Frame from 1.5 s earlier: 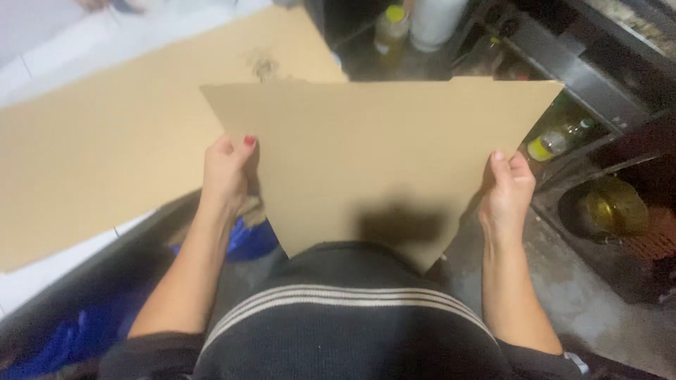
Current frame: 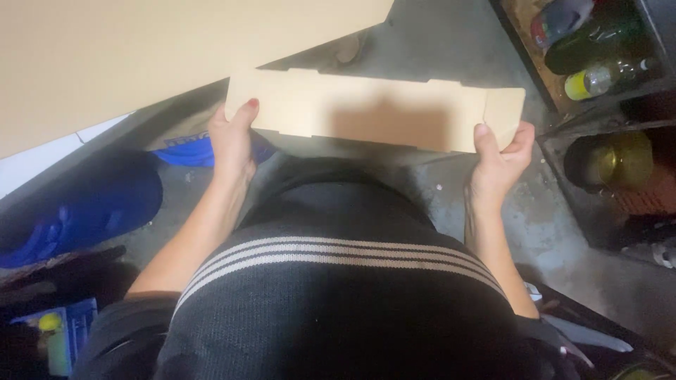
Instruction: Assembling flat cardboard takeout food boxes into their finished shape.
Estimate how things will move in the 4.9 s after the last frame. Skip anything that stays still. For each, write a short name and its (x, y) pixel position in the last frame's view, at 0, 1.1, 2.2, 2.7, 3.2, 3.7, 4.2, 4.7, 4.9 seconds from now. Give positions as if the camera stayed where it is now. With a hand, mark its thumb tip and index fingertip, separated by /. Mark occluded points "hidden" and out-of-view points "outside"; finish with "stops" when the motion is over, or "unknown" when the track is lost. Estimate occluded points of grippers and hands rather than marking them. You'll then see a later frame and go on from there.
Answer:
brown cardboard takeout box: (370, 118) (366, 132) (354, 156) (360, 148) (361, 163) (380, 153) (374, 155) stops
left hand: (252, 104)/(253, 97) (241, 130)/(255, 129) (182, 117)/(242, 128) (240, 119)/(257, 98) (262, 139)/(279, 115) (273, 139)/(268, 113) (255, 121)/(248, 95) (259, 123)/(260, 103) (260, 126)/(262, 104)
right hand: (484, 127)/(503, 123) (506, 127)/(490, 126) (512, 174)/(480, 163) (470, 160)/(501, 114) (453, 173)/(457, 148) (502, 163)/(505, 140) (471, 173)/(507, 133) (438, 189)/(491, 140) (436, 193)/(489, 140)

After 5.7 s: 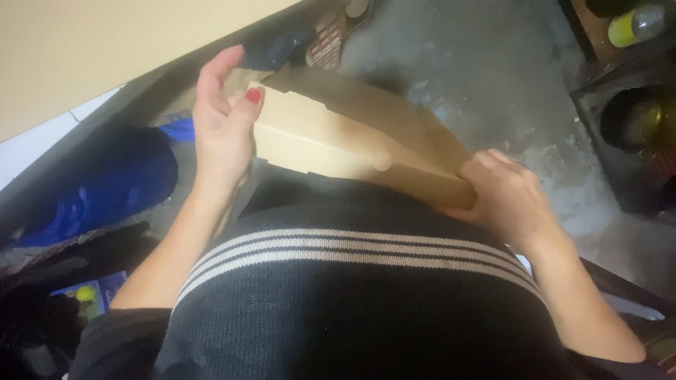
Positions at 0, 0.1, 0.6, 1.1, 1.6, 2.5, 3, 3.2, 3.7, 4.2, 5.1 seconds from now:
brown cardboard takeout box: (364, 139) (363, 138) (372, 142) (377, 142) (371, 149) (480, 143) (511, 74) (571, 34) outside (593, 19) (442, 48)
left hand: (257, 94)/(238, 51) (254, 85)/(231, 46) (307, 160)/(310, 103) (308, 165)/(306, 142) (308, 171)/(306, 148) (443, 47)/(449, 58) (401, 29)/outside (380, 22)/outside outside outside outside
right hand: (446, 205)/(464, 177) (446, 205)/(463, 182) (450, 208)/(454, 192) (451, 205)/(453, 161) (436, 176)/(439, 161) (511, 253)/(523, 252) (641, 224)/outside outside outside outside (657, 36)/(644, 53)

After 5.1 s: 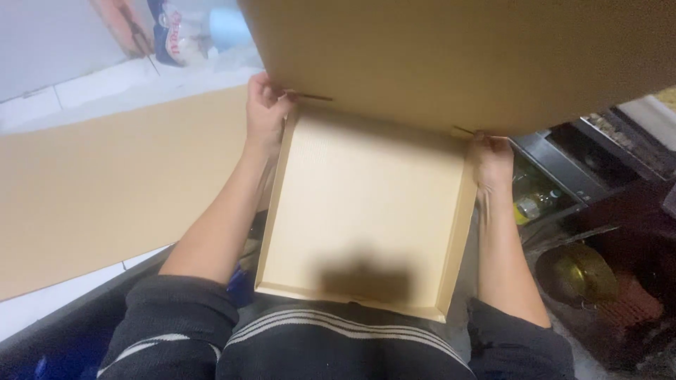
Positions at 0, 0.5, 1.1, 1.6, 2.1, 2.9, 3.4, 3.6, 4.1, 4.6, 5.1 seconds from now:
brown cardboard takeout box: (380, 153) (371, 172) (346, 168) (316, 170) (314, 162) (321, 150) (343, 128) (349, 123) (358, 125) (349, 130) (346, 134)
right hand: (479, 144)/(478, 152) (465, 132)/(462, 125) (414, 112)/(409, 119) (374, 118)/(379, 99) (391, 76)/(384, 63) (423, 90)/(399, 80) (445, 94)/(437, 87) (491, 100)/(431, 90) (491, 102)/(442, 102) (453, 163)/(431, 113) (436, 165)/(425, 115)

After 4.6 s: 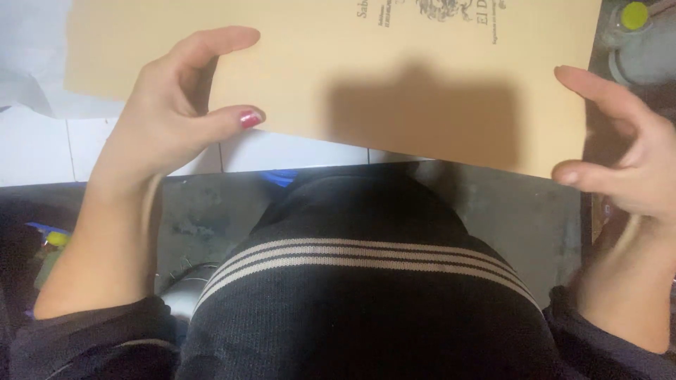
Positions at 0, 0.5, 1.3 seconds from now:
brown cardboard takeout box: (401, 69) (405, 65) (363, 74)
left hand: (256, 123)/(251, 50) (278, 131)/(272, 50) (271, 140)/(265, 107)
right hand: (540, 176)/(564, 77) (518, 157)/(554, 72) (450, 152)/(453, 109)

